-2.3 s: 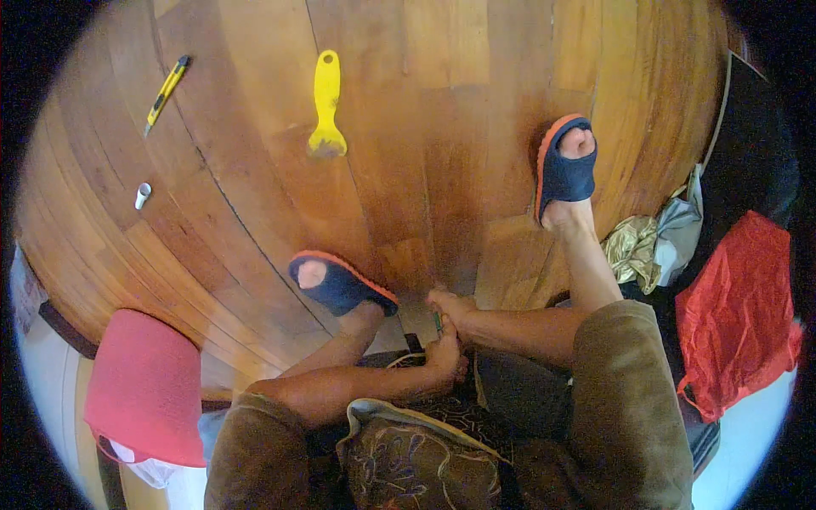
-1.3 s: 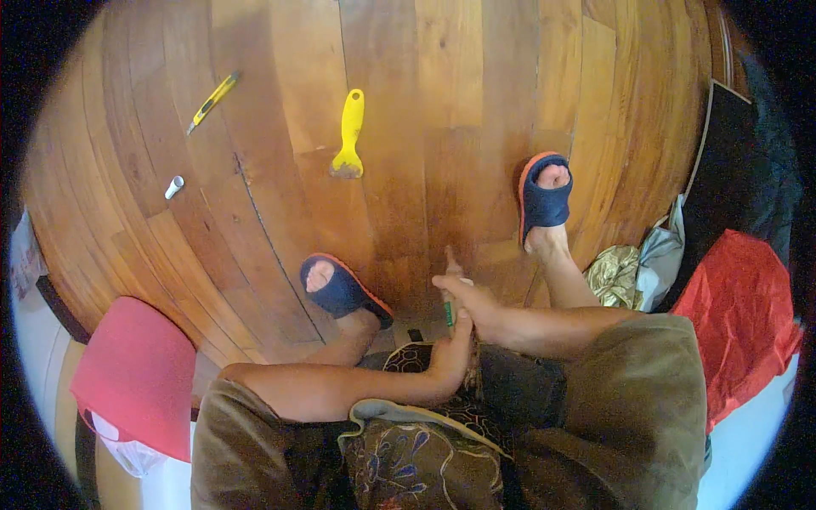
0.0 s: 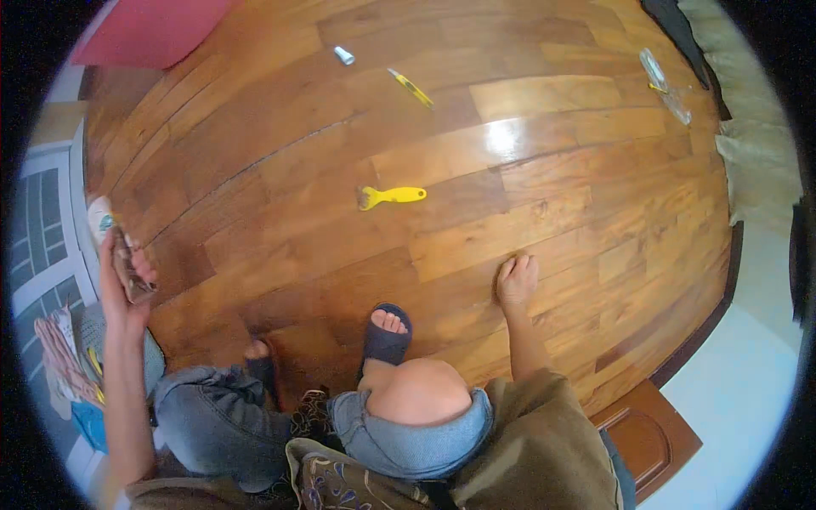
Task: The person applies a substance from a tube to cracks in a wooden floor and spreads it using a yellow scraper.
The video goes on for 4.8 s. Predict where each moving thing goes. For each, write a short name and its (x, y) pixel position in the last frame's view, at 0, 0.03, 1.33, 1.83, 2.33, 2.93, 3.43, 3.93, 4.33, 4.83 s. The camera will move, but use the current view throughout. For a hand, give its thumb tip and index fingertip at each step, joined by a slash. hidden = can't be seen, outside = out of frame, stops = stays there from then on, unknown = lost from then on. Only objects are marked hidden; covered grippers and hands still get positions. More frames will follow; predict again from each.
white filler squeeze tube with nozzle: (115, 241) (122, 241) (206, 345) (212, 338) (211, 337) (210, 337) (209, 339) (210, 337) (191, 335) (174, 329)
yellow plastic scraper: (389, 196) (389, 196) (304, 244) (258, 307) (252, 303) (286, 285) (315, 277) (350, 265) (363, 272) (440, 234)
left hand: (104, 234)/(123, 245) (113, 235)/(133, 247) (216, 340)/(226, 343) (222, 337)/(228, 334) (221, 337)/(226, 335) (219, 337)/(227, 339) (221, 338)/(225, 338) (221, 336)/(226, 336) (203, 339)/(213, 338) (189, 340)/(196, 338)
right hand: (514, 256)/(518, 258) (513, 255)/(517, 258) (328, 243)/(334, 229) (275, 311)/(271, 303) (270, 312)/(269, 305) (309, 290)/(308, 284) (341, 284)/(343, 279) (383, 268)/(374, 256) (391, 276)/(387, 267) (454, 240)/(459, 241)

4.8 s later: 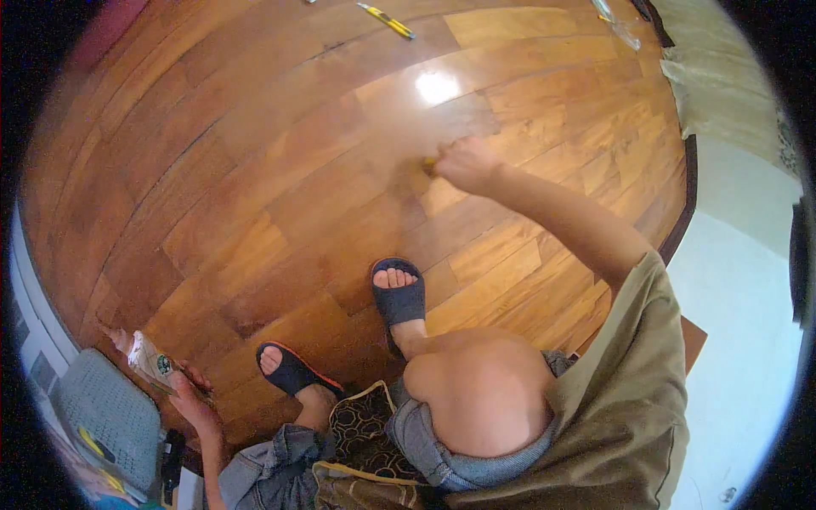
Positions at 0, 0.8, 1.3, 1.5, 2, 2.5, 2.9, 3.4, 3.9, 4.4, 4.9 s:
white filler squeeze tube with nozzle: (156, 363) (150, 347) (150, 344) (150, 349) (152, 349) (154, 344) (153, 342) (160, 343) (147, 349) (172, 349) (172, 343)
yellow plastic scraper: (433, 166) (513, 124) (529, 130) (515, 129) (476, 142) (384, 199) (433, 191) (405, 195) (400, 198) (407, 204) (401, 196)
left hand: (177, 370)/(184, 364) (168, 354)/(180, 345) (166, 354)/(183, 346) (165, 358)/(183, 347) (165, 357)/(183, 345) (166, 350)/(185, 340) (166, 349)/(185, 336) (172, 354)/(194, 342) (164, 360)/(177, 346) (200, 379)/(208, 342) (198, 368)/(215, 342)
right hand: (447, 171)/(451, 172) (523, 128)/(524, 127) (532, 131)/(538, 139) (520, 129)/(529, 138) (480, 148)/(490, 152) (395, 198)/(400, 196) (440, 202)/(441, 195) (406, 214)/(416, 188) (401, 219)/(410, 194) (408, 225)/(418, 198) (407, 220)/(413, 193)

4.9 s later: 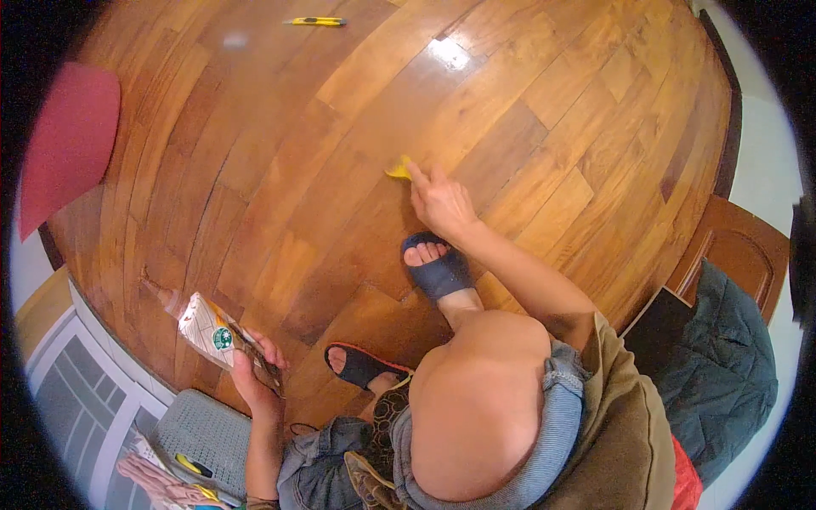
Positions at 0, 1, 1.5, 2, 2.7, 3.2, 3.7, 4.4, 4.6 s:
white filler squeeze tube with nozzle: (217, 335) (225, 329) (225, 330) (226, 333) (225, 328) (228, 335) (231, 341) (260, 326) (256, 334)
yellow plastic scraper: (404, 172) (394, 186) hidden hidden (398, 169) (483, 76) (396, 211) (413, 196) (413, 200)
left hand: (235, 351)/(256, 334) (242, 347)/(264, 330) (242, 347)/(265, 332) (242, 350)/(265, 333) (239, 347)/(264, 331) (241, 350)/(261, 335) (243, 352)/(265, 338) (271, 338)/(290, 329) (270, 345)/(288, 334)
right hand: (419, 192)/(414, 165) (416, 194)/(409, 180) (430, 133)/(434, 137) (430, 132)/(430, 134) (413, 168)/(409, 165) (500, 76)/(488, 79) (408, 228)/(404, 204) (425, 213)/(419, 191) (426, 219)/(421, 195)

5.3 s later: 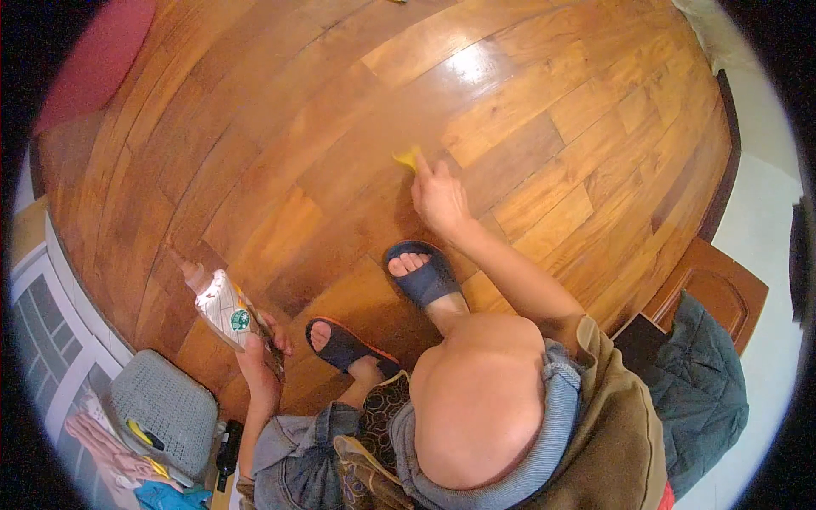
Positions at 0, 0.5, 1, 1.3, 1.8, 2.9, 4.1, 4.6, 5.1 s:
white filler squeeze tube with nozzle: (233, 315) (231, 319) (230, 318) (228, 317) (225, 318) (223, 331) (237, 320) (276, 306) (291, 301)
yellow plastic scraper: (413, 161) (396, 170) (405, 173) hidden hidden (359, 209) (379, 222) (400, 208) (424, 189)
left hand: (249, 333)/(267, 318) (247, 337)/(265, 322) (245, 338)/(264, 323) (247, 338)/(264, 321) (244, 340)/(262, 321) (241, 342)/(250, 324) (250, 336)/(262, 316) (280, 322)/(294, 304) (296, 315)/(303, 295)
right hand: (421, 185)/(423, 158) (425, 183)/(406, 164) (429, 173)/(405, 161) (425, 154)/(427, 156) (405, 156)/(406, 156) (387, 214)/(367, 200) (399, 242)/(391, 213) (411, 231)/(410, 197) (434, 203)/(434, 178)

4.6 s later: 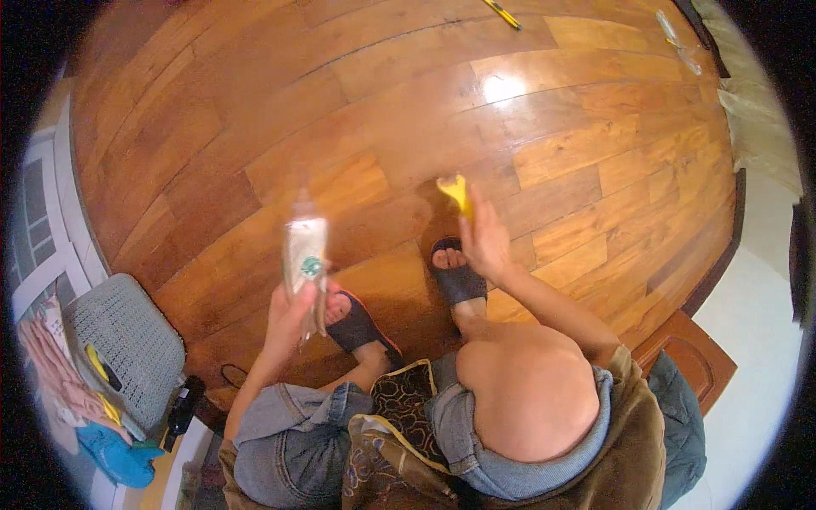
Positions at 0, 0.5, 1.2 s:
white filler squeeze tube with nozzle: (306, 261) (329, 261) (341, 262)
yellow plastic scraper: (460, 196) (492, 185) (437, 176)
left hand: (309, 281)/(323, 266) (338, 279)/(341, 257) (341, 266)/(348, 265)
right hand: (464, 223)/(474, 189) (497, 203)/(506, 178) (465, 192)/(455, 168)

